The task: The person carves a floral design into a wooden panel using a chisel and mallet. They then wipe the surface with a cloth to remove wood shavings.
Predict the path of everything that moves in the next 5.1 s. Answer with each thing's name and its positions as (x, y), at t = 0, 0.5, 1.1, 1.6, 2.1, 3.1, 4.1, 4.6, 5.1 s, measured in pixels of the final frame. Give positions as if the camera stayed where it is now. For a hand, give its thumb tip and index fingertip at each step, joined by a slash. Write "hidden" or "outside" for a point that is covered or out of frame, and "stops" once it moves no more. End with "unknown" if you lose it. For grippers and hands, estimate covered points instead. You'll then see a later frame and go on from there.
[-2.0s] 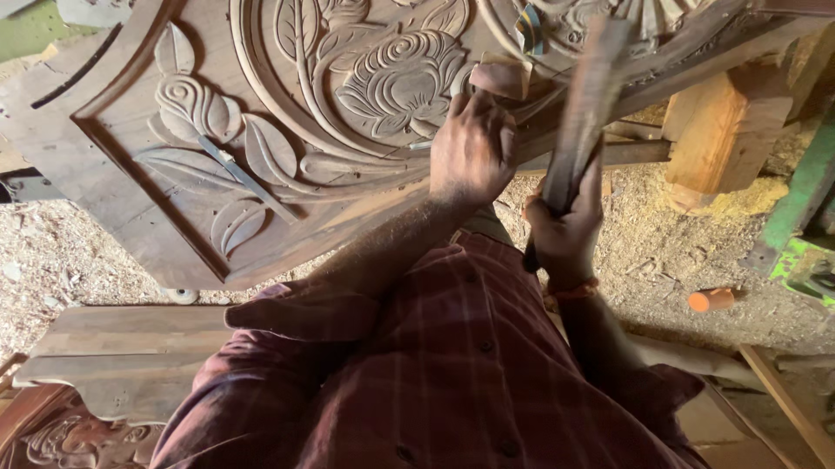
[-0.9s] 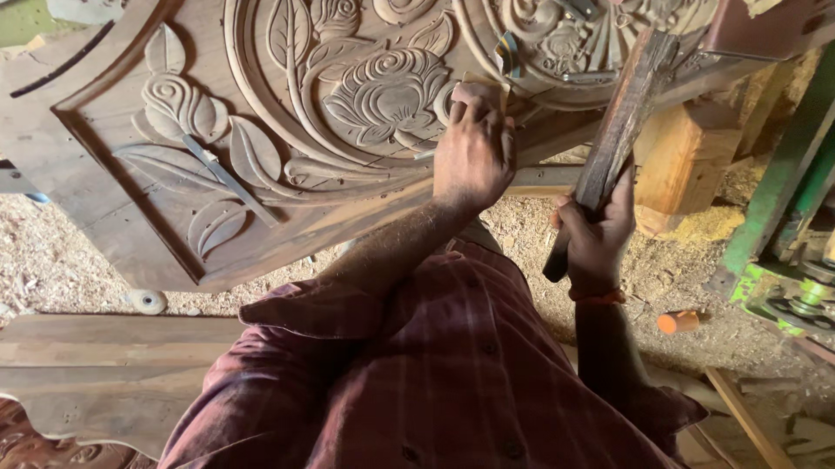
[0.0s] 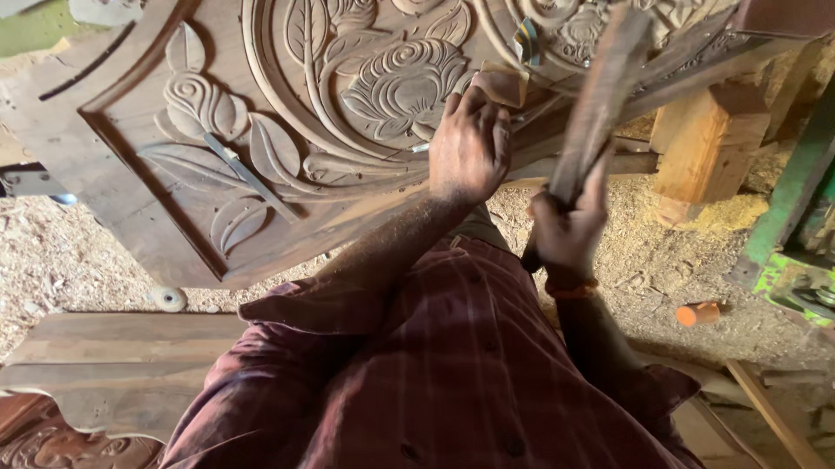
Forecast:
flat dark wooden mallet: (587, 130) (576, 143) (595, 158) (600, 165) (604, 148) (595, 41) outside outside outside
thin metal carving chisel: (498, 124) (481, 142) (372, 235) (410, 281) (441, 301) (277, 199) (224, 63) (222, 52) (223, 56)
left hand: (496, 114)/(494, 107) (492, 166)/(478, 156) (382, 235)/(365, 196) (440, 284)/(432, 262) (441, 290)/(425, 263) (275, 203)/(250, 189) (236, 71)/(205, 44) (243, 75)/(188, 35) (238, 76)/(189, 38)
right hand: (547, 190)/(615, 137) (538, 192)/(561, 148) (571, 199)/(597, 150) (579, 205)/(592, 160) (587, 185)/(607, 130) (598, 92)/(606, 74) (243, 13)/outside outside (213, 27)/outside

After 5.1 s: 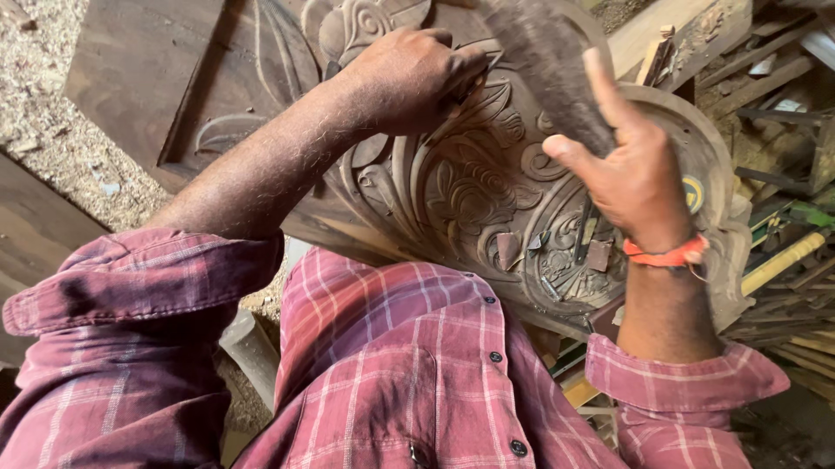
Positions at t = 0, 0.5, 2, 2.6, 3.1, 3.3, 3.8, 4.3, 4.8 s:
flat dark wooden mallet: (568, 91) (596, 70) (523, 65) (534, 53) (568, 56) (516, 60) (515, 79) (562, 175) (531, 330)
thin metal carving chisel: (472, 86) (465, 88) (438, 85) (439, 83) (436, 86) (428, 94) (428, 102) (369, 201) (348, 284)
left hand: (456, 101)/(480, 51) (446, 96)/(462, 56) (438, 107)/(433, 77) (437, 111)/(427, 87) (439, 115)/(425, 90) (430, 110)/(421, 88) (430, 118)/(420, 90) (380, 217)/(374, 190) (358, 291)/(353, 264)
right hand: (544, 136)/(596, 46) (555, 118)/(617, 18) (535, 109)/outside (535, 110)/outside (534, 108)/outside (529, 135)/(542, 35) (525, 141)/(534, 36) (551, 236)/(577, 169) (513, 354)/(528, 319)

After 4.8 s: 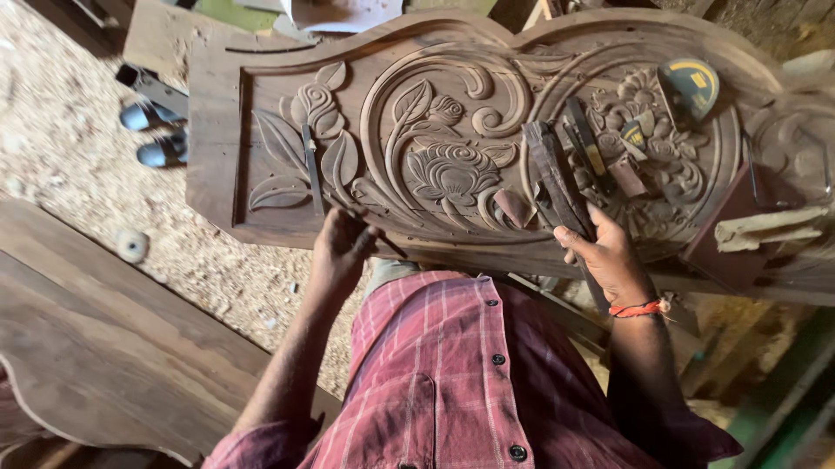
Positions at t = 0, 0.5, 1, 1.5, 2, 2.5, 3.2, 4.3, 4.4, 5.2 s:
flat dark wooden mallet: (564, 202) (594, 234) (601, 220) (597, 222) (567, 238) (515, 252) (378, 246) (365, 240) (363, 237) (372, 241)
thin metal carving chisel: (368, 228) (400, 281) (406, 270) (372, 229) (323, 175) (345, 173) (353, 176) stops
left hand: (374, 227)/(367, 214) (401, 277)/(399, 272) (406, 267)/(407, 251) (376, 230)/(375, 216) (339, 172)/(328, 169) (337, 203)/(347, 195) (351, 187)/(375, 170) (349, 188)/(371, 175) (348, 192)/(368, 176) (346, 196)/(365, 180)
right hand: (556, 229)/(561, 198) (579, 261)/(624, 224) (593, 254)/(633, 228) (577, 251)/(633, 220) (556, 272)/(613, 246) (498, 286)/(522, 293) (405, 248)/(420, 228) (389, 237)/(412, 234) (382, 242)/(412, 231) (402, 254)/(412, 237)

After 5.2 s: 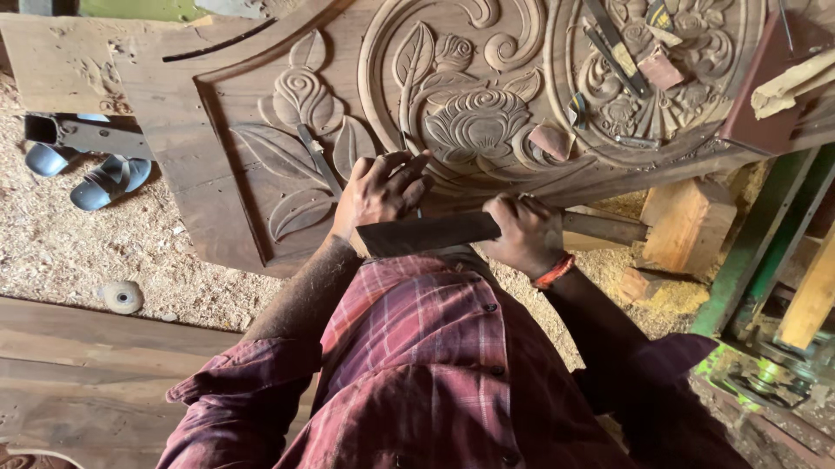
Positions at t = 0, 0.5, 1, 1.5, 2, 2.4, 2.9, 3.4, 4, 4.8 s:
flat dark wooden mallet: (450, 232) (448, 239) (451, 262) (449, 266) (441, 262) (453, 256) (490, 208) (457, 221) (406, 209) (414, 220)
thin metal carving chisel: (411, 176) (411, 182) (409, 181) (409, 180) (408, 175) (323, 136) (381, 183) (374, 129) (366, 134) (373, 138)
left hand: (415, 203)/(425, 178) (410, 196)/(432, 180) (402, 192)/(429, 180) (402, 195)/(420, 181) (396, 185)/(420, 178) (355, 149)/(362, 141) (379, 183)/(406, 161) (360, 154)/(382, 140) (352, 156)/(374, 140) (343, 149)/(372, 151)
right hand: (483, 231)/(492, 213) (469, 235)/(491, 221) (476, 226)/(495, 223) (472, 227)/(493, 224) (463, 237)/(487, 226) (474, 255)/(493, 233) (487, 231)/(510, 223) (482, 234)/(505, 226) (436, 193)/(450, 184) (449, 198)/(459, 191)

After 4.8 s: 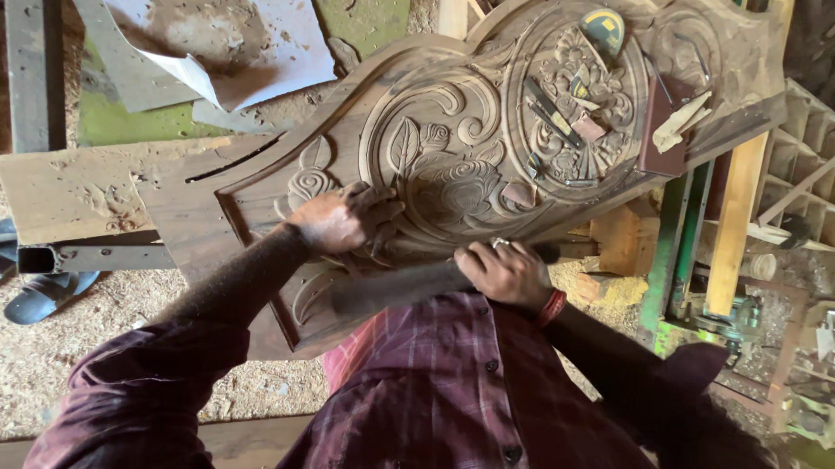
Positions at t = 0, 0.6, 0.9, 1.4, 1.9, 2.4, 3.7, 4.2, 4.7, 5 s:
flat dark wooden mallet: (431, 280) (425, 274) (425, 271) (606, 209) (585, 196) (568, 164) (520, 26) (528, 16) (523, 24) (513, 32)
thin metal carving chisel: (384, 215) (386, 214) (386, 218) (352, 216) (401, 199) (422, 71) (443, 62) (438, 67) stops
left hand: (359, 227)/(383, 225) (359, 230)/(390, 220) (379, 236)/(399, 215) (360, 205)/(346, 193) (410, 198)/(388, 175) (422, 79)/(423, 52) (442, 73)/(438, 49) (439, 61)/(440, 59) (441, 76)/(443, 66) (437, 79)/(443, 71)
right hand: (458, 258)/(466, 251) (465, 264)/(462, 256) (470, 258)/(470, 253) (578, 238)/(584, 234) (575, 226)/(580, 216) (560, 194)/(561, 181) (527, 62)/outside (525, 51)/outside (529, 63)/(521, 21) (531, 66)/(526, 15)

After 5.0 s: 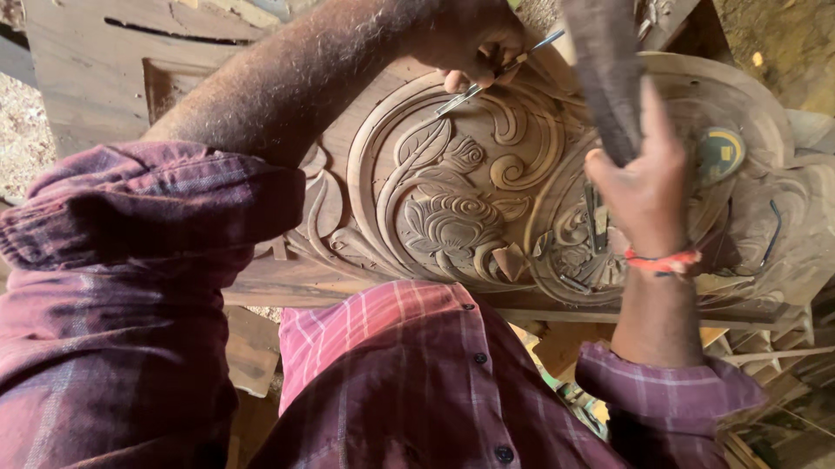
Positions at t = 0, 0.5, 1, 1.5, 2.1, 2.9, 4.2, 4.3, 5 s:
flat dark wooden mallet: (611, 91) (646, 101) (596, 103) (642, 102) (621, 98) (605, 94) (603, 78) (552, 86) (552, 73)
thin metal carving chisel: (500, 73) (494, 76) (493, 80) (487, 81) (481, 79) (477, 77) (457, 74) (455, 77) (447, 75)
left hand: (486, 80)/(499, 76) (480, 85)/(492, 85) (485, 87)/(493, 82) (483, 89)/(491, 83) (478, 87)/(480, 80) (470, 85)/(472, 77) (455, 84)/(456, 73) (452, 85)/(452, 73) (446, 79)/(445, 66)
right hand: (600, 148)/(641, 82) (597, 142)/(643, 84) (556, 156)/(627, 81) (583, 145)/(662, 72) (575, 146)/(642, 76) (575, 139)/(645, 62) (558, 132)/(620, 36) (549, 144)/(584, 48) (554, 137)/(584, 35)

